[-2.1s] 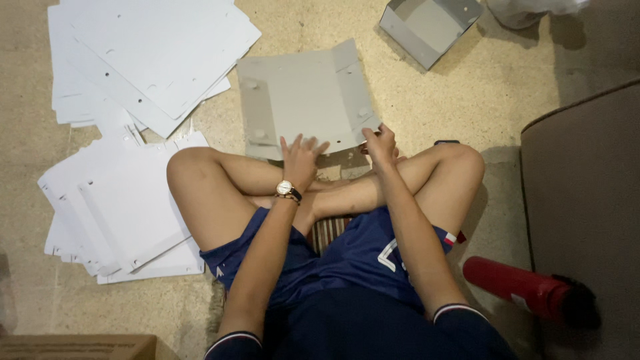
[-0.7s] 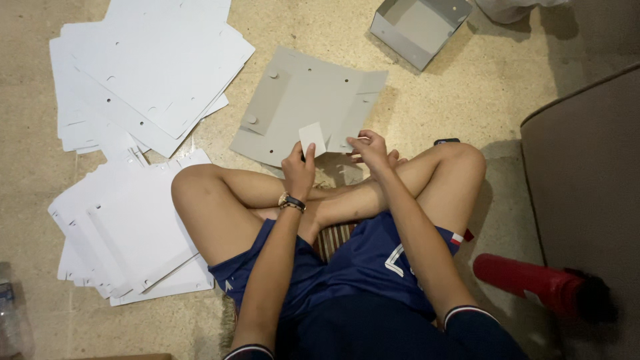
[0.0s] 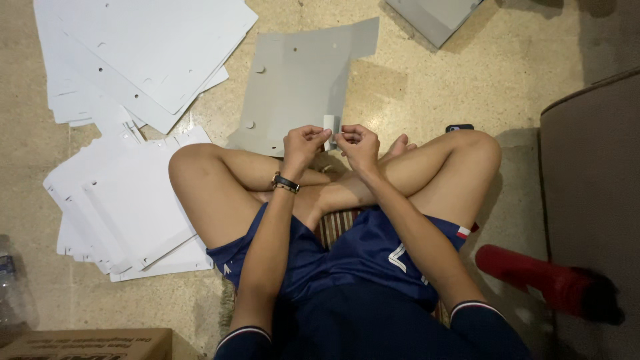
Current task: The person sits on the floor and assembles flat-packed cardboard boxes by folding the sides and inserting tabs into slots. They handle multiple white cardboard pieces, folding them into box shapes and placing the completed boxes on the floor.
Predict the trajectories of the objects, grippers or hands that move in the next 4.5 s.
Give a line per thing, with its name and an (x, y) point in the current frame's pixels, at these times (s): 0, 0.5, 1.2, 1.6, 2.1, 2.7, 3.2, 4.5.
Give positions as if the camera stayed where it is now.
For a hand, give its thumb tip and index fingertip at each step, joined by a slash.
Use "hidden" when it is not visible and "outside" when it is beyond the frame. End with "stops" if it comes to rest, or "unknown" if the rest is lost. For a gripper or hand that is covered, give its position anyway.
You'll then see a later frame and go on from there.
grey cardboard box, folded from a blank: (298, 90) (295, 92) (296, 92) (294, 94) (301, 90) (322, 106) (317, 107) (317, 107)
left hand: (332, 132)/(325, 132) (329, 132)/(329, 132) (330, 135)/(328, 135) (333, 133)/(327, 129) (330, 140)/(331, 132) (289, 156)/(298, 153) (342, 156)/(340, 152) (332, 139)/(330, 128)
right hand: (336, 137)/(343, 129) (338, 137)/(345, 127) (334, 142)/(339, 132) (340, 138)/(338, 127) (377, 112)/(387, 105) (380, 125)/(397, 114) (360, 130)/(356, 123) (384, 137)/(391, 118)

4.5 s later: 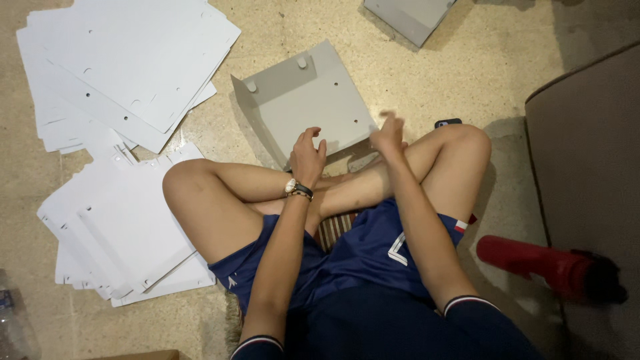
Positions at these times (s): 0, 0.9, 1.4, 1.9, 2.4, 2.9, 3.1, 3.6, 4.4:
grey cardboard box, folded from a blank: (305, 112) (287, 112) (287, 110) (289, 109) (290, 108) (285, 104) (288, 110) (304, 108) (291, 113)
left hand: (322, 142)/(319, 131) (328, 132)/(328, 130) (327, 132)/(333, 124) (330, 133)/(337, 123) (333, 136)/(341, 129) (343, 146)/(345, 127) (336, 138)/(342, 133) (273, 145)/(270, 129) (318, 155)/(325, 142)
right hand: (373, 136)/(378, 117) (336, 134)/(353, 136) (336, 134)/(337, 133) (338, 129)/(339, 133) (337, 132)/(339, 132) (357, 126)/(350, 129) (348, 128)/(343, 132) (357, 127)/(380, 116) (353, 125)/(356, 135)

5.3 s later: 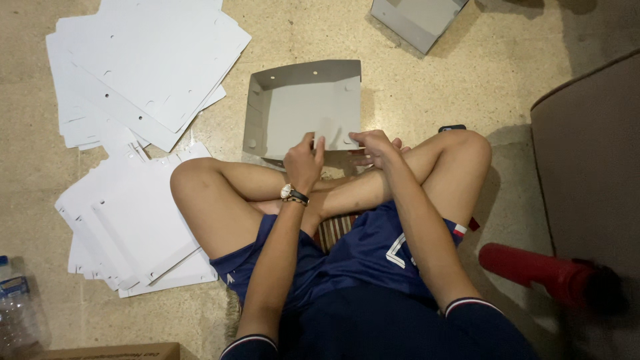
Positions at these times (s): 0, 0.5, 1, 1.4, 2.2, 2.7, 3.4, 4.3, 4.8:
grey cardboard box, folded from a blank: (305, 113) (300, 110) (289, 107) (285, 106) (287, 106) (284, 105) (284, 105) (282, 109) (284, 114)
right hand: (350, 134)/(353, 138) (340, 141)/(339, 142) (333, 138)/(335, 138) (335, 137)/(338, 135) (331, 140)/(339, 140) (330, 141)/(337, 140) (330, 139)/(337, 139) (332, 159)/(319, 141) (334, 163)/(320, 148)

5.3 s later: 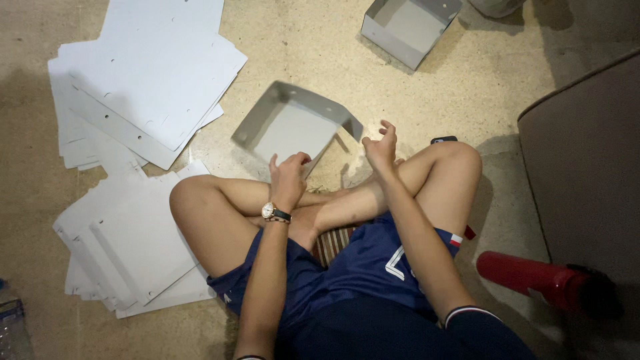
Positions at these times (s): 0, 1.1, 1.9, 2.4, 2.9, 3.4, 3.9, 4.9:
grey cardboard box, folded from a blank: (292, 132) (309, 137) (294, 117) (284, 128) (290, 133) (291, 136) (289, 135) (287, 140)
left hand: (299, 175)/(309, 162) (339, 190)/(335, 183) (330, 128)/(326, 139) (315, 128)/(313, 114) (323, 142)/(328, 129) (331, 143)/(333, 134) (330, 142)/(329, 130) (333, 151)/(336, 128)
right hand: (366, 143)/(383, 123) (362, 142)/(362, 137) (327, 149)/(342, 134) (340, 147)/(343, 138) (342, 137)/(343, 136) (342, 134)/(343, 132) (340, 137)/(342, 133) (341, 155)/(337, 131)

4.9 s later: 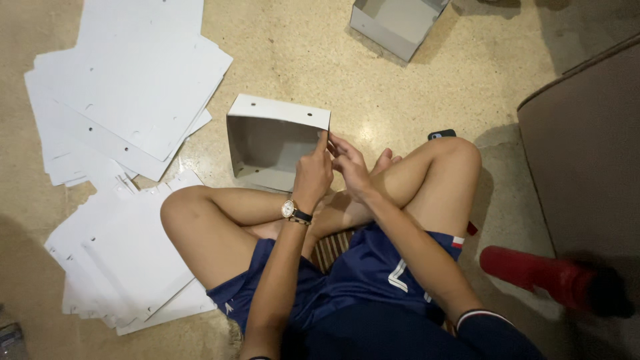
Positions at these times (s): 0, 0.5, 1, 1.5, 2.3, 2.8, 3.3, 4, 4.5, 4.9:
grey cardboard box, folded from a blank: (277, 145) (295, 132) (291, 125) (303, 90) (318, 61) stops
grey assembled cardboard box: (397, 20) (397, 20) outside (388, 24) (384, 35) (418, 74) stops
flat white-and-grey cardboard blank: (145, 82) (145, 82) (145, 82) (145, 82) (145, 82) (145, 82) (145, 82) (131, 79) (132, 43) (211, 93)
left hand: (325, 157)/(327, 132) (336, 161)/(347, 145) (319, 165)/(329, 154) (325, 125)/(337, 118) (278, 151)/(238, 114) (268, 166)/(221, 130) (281, 156)/(228, 134) (273, 161)/(224, 134) (273, 168)/(225, 136) (215, 178)/(203, 176)
right hand: (334, 160)/(328, 135) (338, 129)/(352, 121) (385, 72)/(400, 41) (378, 78)/(376, 62) (325, 109)/(333, 92) (321, 102)/(321, 66) (183, 82)/(204, 49) (194, 77)/(210, 42) outside unknown

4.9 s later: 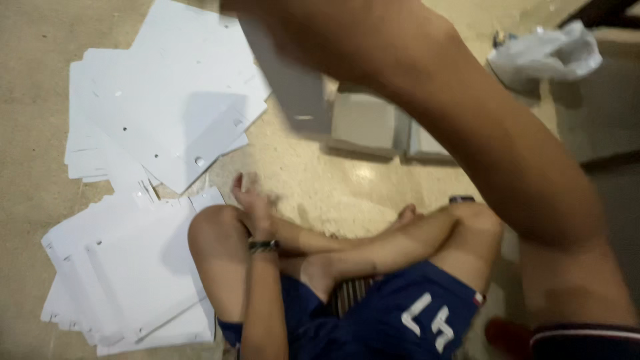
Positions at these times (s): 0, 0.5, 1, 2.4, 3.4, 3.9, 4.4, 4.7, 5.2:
flat white-and-grey cardboard blank: (263, 87) (359, 169) (344, 156) (371, 137) (361, 169) (361, 156) (353, 156) (351, 156) (346, 154)
left hand: (256, 176)/(240, 172) (334, 204)/(298, 171) (302, 199)/(286, 164) (290, 161)/(289, 117) (369, 234)/(366, 234) (379, 235)/(376, 223) (384, 235)/(381, 223) stops

